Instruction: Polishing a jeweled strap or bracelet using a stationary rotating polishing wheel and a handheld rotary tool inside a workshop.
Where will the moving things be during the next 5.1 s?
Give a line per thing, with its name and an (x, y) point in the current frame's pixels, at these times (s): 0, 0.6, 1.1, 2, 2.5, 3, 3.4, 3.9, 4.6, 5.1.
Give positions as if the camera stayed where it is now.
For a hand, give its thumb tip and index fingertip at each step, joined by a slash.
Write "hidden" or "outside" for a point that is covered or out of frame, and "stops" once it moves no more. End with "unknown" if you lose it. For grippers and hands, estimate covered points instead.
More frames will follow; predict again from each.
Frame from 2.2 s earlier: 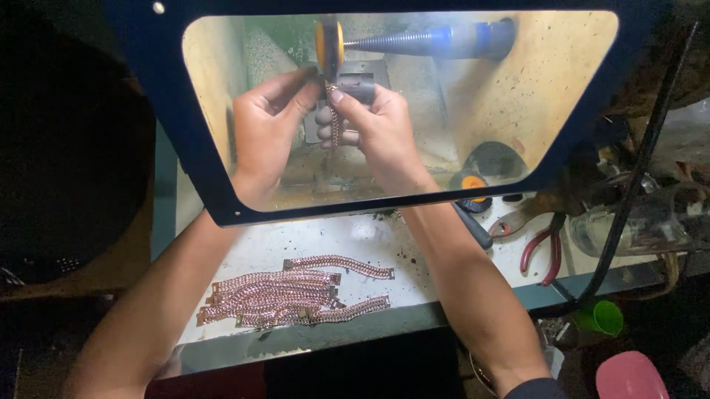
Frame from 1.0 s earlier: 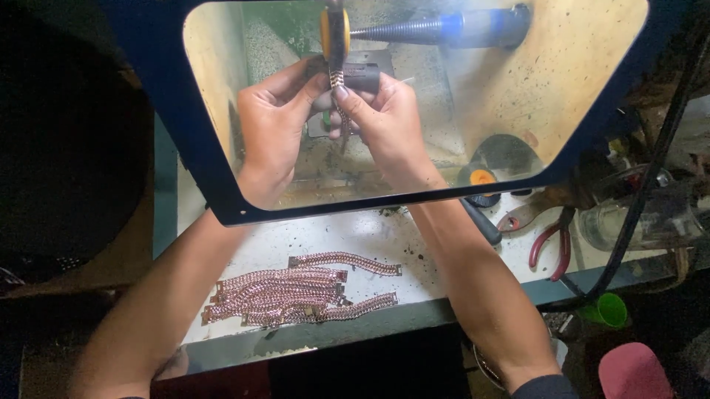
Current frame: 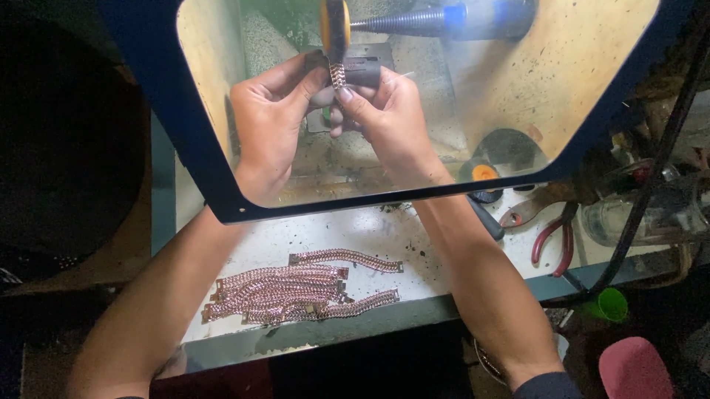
rose-gold chain bracelet: (338, 78) (339, 78) (340, 70) (360, 192) (496, 262) (492, 250) (465, 235) (451, 267) (424, 332) (411, 326)
left hand: (327, 71)/(321, 47) (327, 71)/(325, 46) (328, 72)/(319, 44) (333, 164)/(326, 139) (272, 276)/(281, 264) (231, 303)/(236, 299) (308, 362)/(318, 359) (410, 368)/(410, 348) (388, 344)/(382, 324) (348, 348)/(337, 337)
right hand: (336, 90)/(330, 79) (337, 99)/(329, 80) (338, 80)/(333, 77) (392, 231)/(381, 208) (427, 290)/(428, 262) (524, 290)/(537, 275) (479, 284)/(486, 266) (465, 302)/(490, 248) (451, 391)/(460, 307) (483, 330)/(515, 309)

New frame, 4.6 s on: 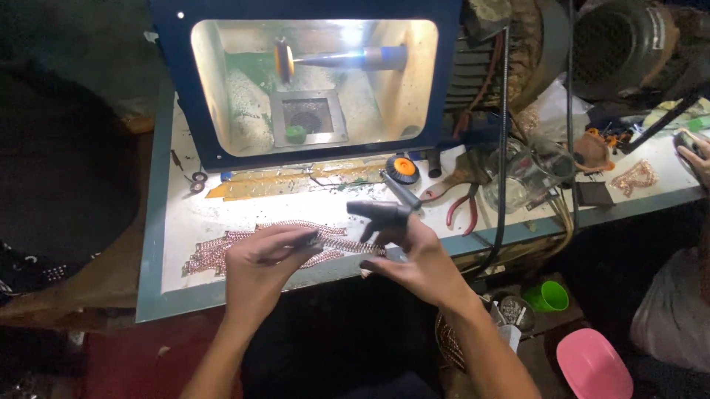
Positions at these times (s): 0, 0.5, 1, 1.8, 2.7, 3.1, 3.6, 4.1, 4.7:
rose-gold chain bracelet: (347, 246) (339, 247) (335, 249) (330, 256) (368, 249) (360, 247) (347, 244) (345, 257) (346, 256)
left hand: (320, 251)/(313, 232) (291, 254)/(280, 240) (281, 260)/(277, 242) (273, 261)/(268, 251) (363, 264)/(354, 237) (359, 263)/(345, 243) (349, 259)/(331, 243) (333, 243)/(341, 222) (348, 257)/(339, 243)
right hand: (360, 268)/(365, 216) (393, 247)/(413, 229) (387, 242)/(405, 238) (382, 248)/(398, 244) (357, 240)/(372, 235) (352, 237)/(361, 199) (353, 251)/(370, 201) (356, 252)/(364, 205) (356, 265)/(372, 215)

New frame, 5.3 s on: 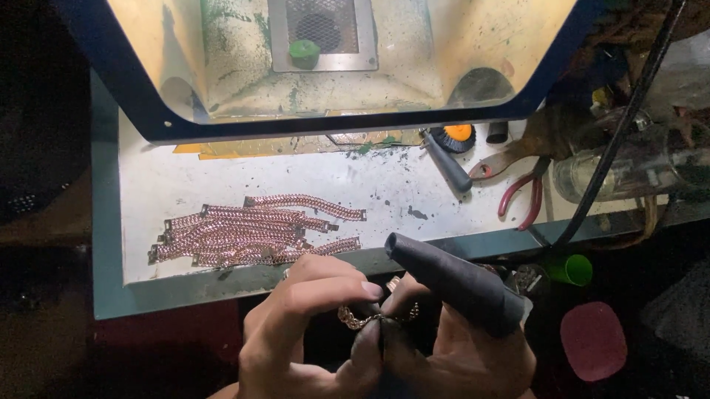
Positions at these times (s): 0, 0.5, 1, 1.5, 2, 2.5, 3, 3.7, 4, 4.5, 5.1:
rose-gold chain bracelet: (375, 316) (379, 320) (385, 309) (377, 326) (374, 305) (376, 309) (382, 319) (392, 338) (396, 347) (395, 345) (370, 297)
left hand: (375, 319)/(367, 290) (382, 330)/(366, 300) (371, 333)/(372, 320) (372, 327)/(372, 304) (383, 314)/(353, 257) (380, 315)/(338, 271) (391, 325)/(348, 272) (359, 368)/(387, 342) (374, 385)/(385, 360) (348, 370)/(368, 359) (314, 319)/(301, 312)

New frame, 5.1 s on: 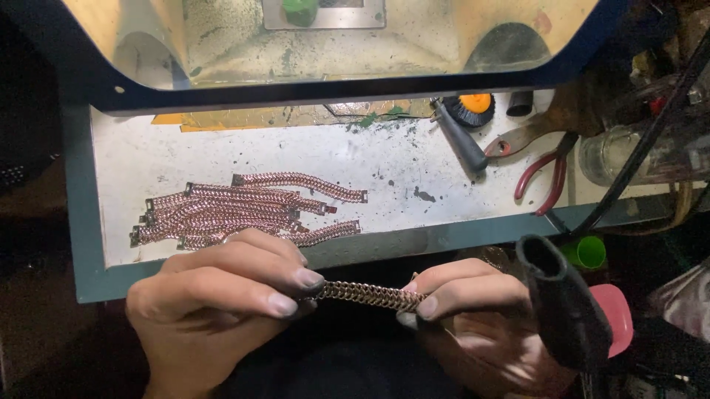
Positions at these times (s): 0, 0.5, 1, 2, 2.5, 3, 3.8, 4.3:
rose-gold chain bracelet: (364, 294) (345, 288) (320, 170) (323, 121) stops
green polishing compound lump: (300, 10) (300, 10) (300, 10) (300, 10) (300, 10) outside outside outside
left hand: (299, 317)/(283, 311) (284, 308)/(236, 298) (257, 152)/(251, 122) (283, 46)/(299, 38) (280, 43)/(293, 36) stops
right hand: (408, 320)/(489, 304) (407, 302)/(550, 222) (376, 211)/(397, 167) (328, 16)/(340, 7) (315, 19)/outside (317, 19)/outside outside outside

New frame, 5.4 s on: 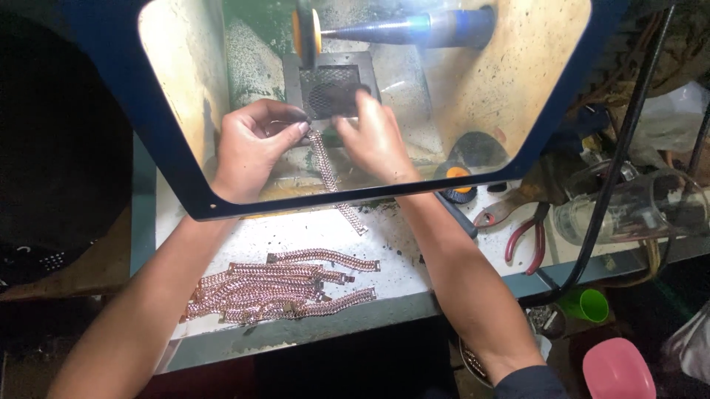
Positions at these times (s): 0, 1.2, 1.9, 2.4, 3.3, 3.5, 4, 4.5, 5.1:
rose-gold chain bracelet: (331, 183) (321, 108) (316, 110) stops
left hand: (308, 126)/(304, 110) (296, 73)/(308, 59) (293, 69)/(304, 54) (288, 69)/(304, 60) stops
right hand: (332, 120)/(339, 102) (310, 81)/(307, 85) (307, 83)/(301, 81) (301, 81)/(297, 85) (302, 78)/(289, 78) (301, 78)/(290, 88) (307, 84)/(301, 82) (303, 78)/(293, 82) (302, 79)/(280, 95)

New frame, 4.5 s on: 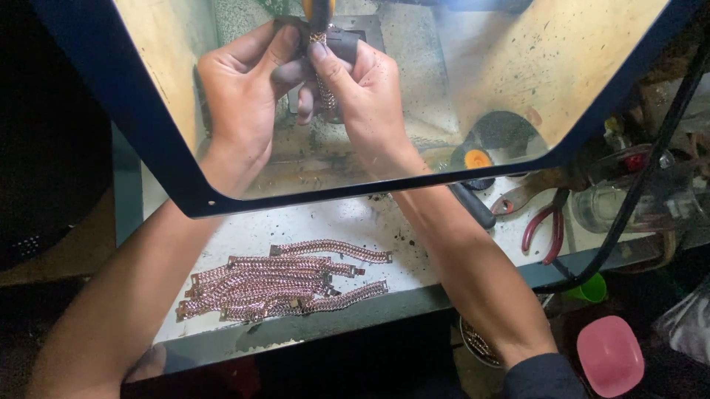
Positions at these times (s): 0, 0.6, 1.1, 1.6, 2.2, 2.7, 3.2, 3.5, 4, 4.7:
rose-gold chain bracelet: (325, 86) (323, 87) (319, 50) (319, 48) (318, 39) (317, 44) (319, 38) (318, 42) (317, 37) hidden
left hand: (295, 32)/(313, 23) (291, 33)/(309, 22) (293, 35)/(307, 19) (292, 35)/(307, 22) (291, 35)/(308, 25) (289, 34)/(307, 26) (290, 34)/(305, 21) (289, 37)/(302, 21) (291, 35)/(300, 15) (290, 34)/(295, 12)
right hand: (313, 47)/(298, 51) (311, 48)/(283, 67) (312, 59)/(292, 51) (313, 56)/(296, 48) (314, 45)/(292, 65) (311, 61)/(296, 43) (312, 42)/(299, 60) (314, 49)/(303, 55) (315, 41)/(307, 55) (316, 37)/(319, 56)

